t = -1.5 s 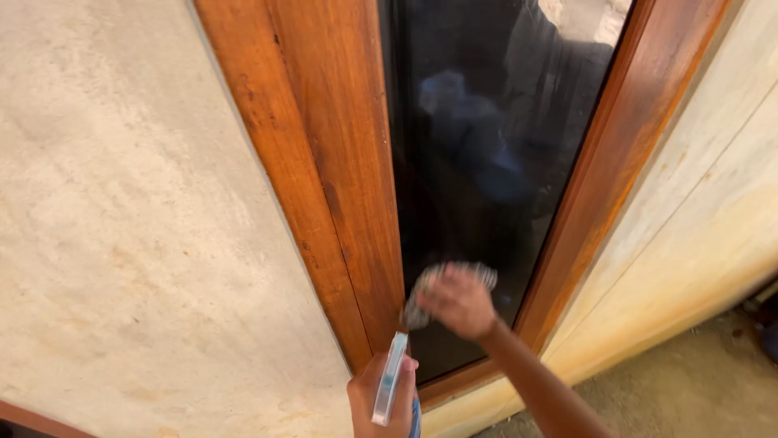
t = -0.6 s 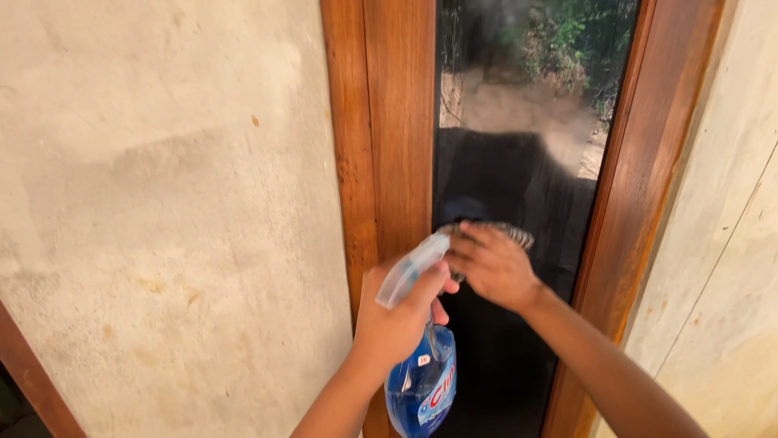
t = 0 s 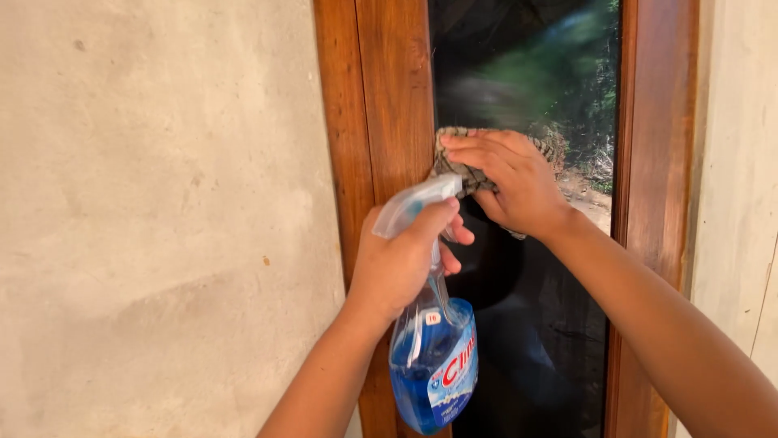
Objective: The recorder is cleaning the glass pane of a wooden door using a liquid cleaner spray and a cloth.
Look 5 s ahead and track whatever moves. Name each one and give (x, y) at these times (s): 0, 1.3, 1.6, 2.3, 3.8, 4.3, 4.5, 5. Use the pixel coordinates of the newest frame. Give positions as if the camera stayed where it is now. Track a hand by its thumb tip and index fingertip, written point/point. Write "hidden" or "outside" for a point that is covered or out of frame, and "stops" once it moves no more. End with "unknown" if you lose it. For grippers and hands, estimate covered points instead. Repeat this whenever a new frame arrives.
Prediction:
blue glass cleaner spray bottle: (429, 310) (456, 244) (460, 261) (473, 315) (442, 384) (431, 388) (433, 383) outside
checkered cloth: (484, 168) outside (526, 86) (521, 282) (458, 240) (445, 208) (488, 291) (543, 238)
left hand: (451, 202)/(461, 210) (476, 145)/(483, 167) (481, 164)/(486, 187) (493, 227)/(497, 243) (464, 296)/(482, 298) (455, 304)/(472, 309) (456, 306)/(475, 311) (453, 405)/(464, 407)
right hand: (484, 168)/(455, 146) outside unknown

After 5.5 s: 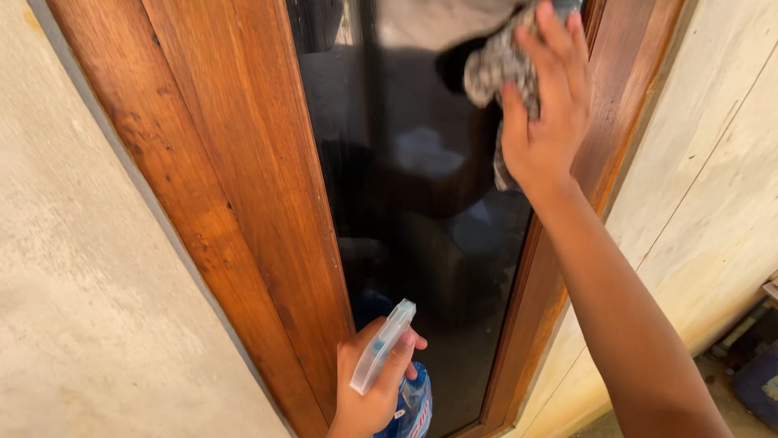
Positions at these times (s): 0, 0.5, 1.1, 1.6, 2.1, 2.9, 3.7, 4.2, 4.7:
blue glass cleaner spray bottle: (399, 380) (423, 396) (369, 416) (309, 432) (339, 399) (405, 306) (349, 411) (309, 437) outside
checkered cloth: (511, 73) (485, 330) (513, 110) (408, 312) (492, 119) (526, 3) (378, 158) outside (387, 312)
left hand: (407, 332)/(419, 343) (430, 334)/(437, 338) (386, 349)/(396, 354) (328, 376)/(340, 388) (359, 353)/(369, 364) (428, 241)/(437, 253) (359, 334)/(373, 331) (318, 358)/(339, 355) (315, 375)/(333, 365)
right hand: (506, 104)/(510, 62) (486, 335)/(463, 326) (519, 107)/(540, 70) (419, 311)/(417, 283) (503, 98)/(526, 91) outside (408, 147)/(347, 118) outside (381, 312)/(352, 303)

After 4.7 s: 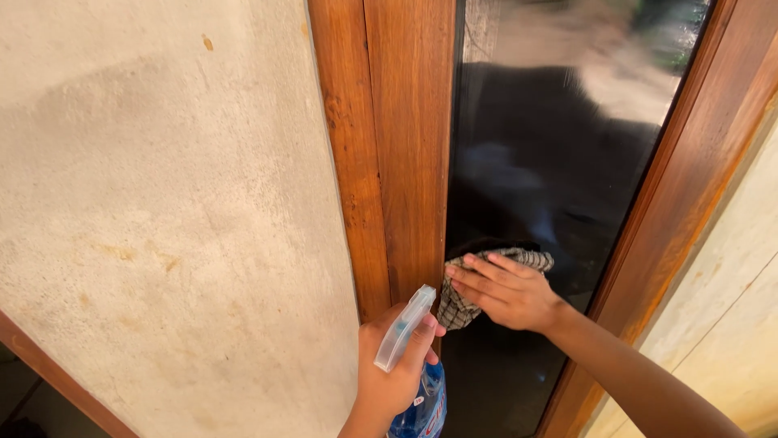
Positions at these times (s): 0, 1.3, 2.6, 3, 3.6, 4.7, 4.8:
blue glass cleaner spray bottle: (413, 375) (436, 365) (464, 354) (448, 353) (451, 347) (461, 362) (463, 361)
checkered cloth: (484, 282) (534, 232) (568, 186) (551, 272) (534, 299) (524, 349) (529, 364)
left hand: (430, 315)/(439, 315) (451, 340)/(456, 346) (478, 332)/(481, 333) (461, 335)/(463, 336) (468, 331)/(470, 333) (473, 345)/(473, 345) (474, 344)/(474, 342)
right hand: (477, 282)/(454, 269) (554, 241)/(542, 215) (565, 190)/(593, 168) (543, 273)/(566, 263) (535, 300)/(555, 292) (533, 354)/(541, 336) (538, 367)/(547, 349)

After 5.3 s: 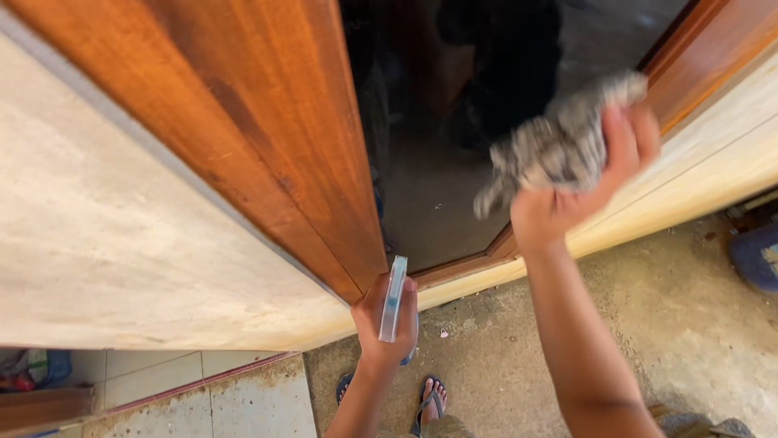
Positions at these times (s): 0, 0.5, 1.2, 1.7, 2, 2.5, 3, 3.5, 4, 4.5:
blue glass cleaner spray bottle: (396, 313) (360, 335) (300, 346) (303, 349) (343, 329) (414, 295) (415, 300) (409, 313) (410, 314) (418, 313)
checkered cloth: (559, 146) (412, 243) (380, 268) (470, 190) (461, 259) (493, 309) (495, 186) (540, 174) (475, 245) (516, 216)
left hand: (407, 282)/(406, 279) (368, 304)/(369, 298) (318, 325)/(322, 321) (322, 333)/(325, 331) (362, 318)/(363, 314) (428, 283)/(429, 283) (427, 287)/(430, 285) (422, 301)/(422, 299) (424, 303)/(424, 300) (431, 301)/(432, 300)
right hand: (543, 156)/(605, 115) (398, 247)/(384, 239) (378, 274)/(393, 254) (456, 196)/(503, 188) (465, 260)/(482, 261) (510, 304)/(514, 297) (497, 196)/(527, 185) (530, 179)/(560, 180) (486, 247)/(496, 242) (506, 214)/(528, 214)

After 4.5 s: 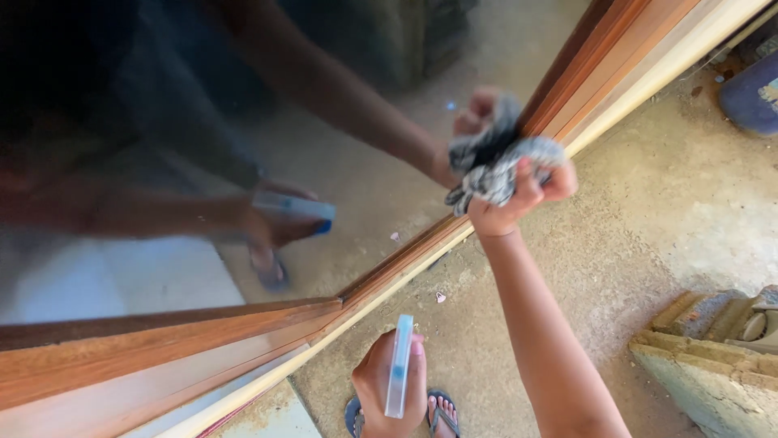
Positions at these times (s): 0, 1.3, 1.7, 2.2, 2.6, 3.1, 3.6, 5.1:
blue glass cleaner spray bottle: (399, 369) (409, 337) (388, 352) (373, 377) (356, 392) (348, 397) (339, 401) hidden
checkered cloth: (504, 173) (488, 183) (443, 234) (447, 223) (392, 274) (392, 234) (343, 244) outside
left hand: (413, 343)/(415, 337) (420, 315)/(421, 317) (401, 328)/(401, 327) (386, 352)/(387, 348) (366, 362)/(368, 357) (357, 367)/(360, 362) (347, 374)/(348, 368) unknown
right hand: (487, 174)/(524, 166) (485, 182)/(510, 169) (449, 241)/(455, 221) (453, 231)/(454, 215) (405, 271)/(400, 256) (365, 217)/(386, 228) (315, 261)/(343, 224) outside/(526, 403)

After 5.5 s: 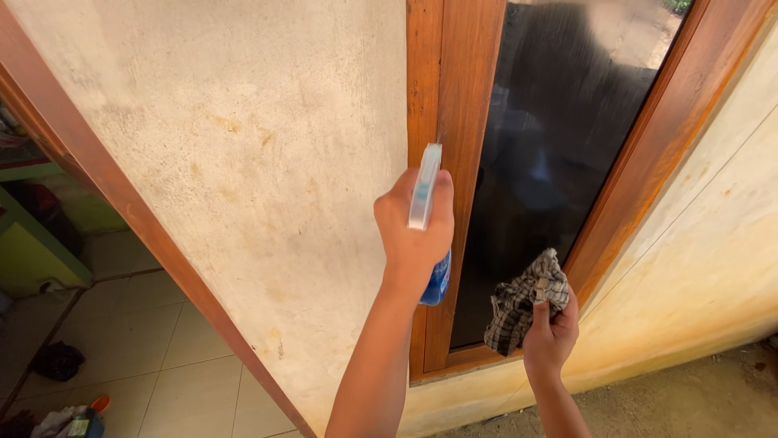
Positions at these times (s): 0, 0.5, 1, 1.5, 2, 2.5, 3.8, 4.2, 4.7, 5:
blue glass cleaner spray bottle: (429, 225) (399, 257) (378, 229) (390, 176) (402, 87) (401, 48) (371, 281) (378, 289) (364, 282) (353, 286)
checkered cloth: (526, 302) (454, 137) outside outside outside outside (417, 211) (437, 277) (419, 149) (407, 217)
left hand: (444, 175)/(443, 195) (418, 194)/(426, 198) (409, 149)/(422, 157) (437, 72)/(452, 90) outside outside (386, 252)/(390, 255) (392, 260)/(393, 263) (376, 258)/(378, 260) (364, 260)/(369, 263)
right hand: (542, 298)/(554, 278) (481, 152)/(467, 123) outside outside outside outside (417, 218)/(402, 202) (449, 281)/(434, 260) (432, 160)/(428, 127) (397, 226)/(408, 205)

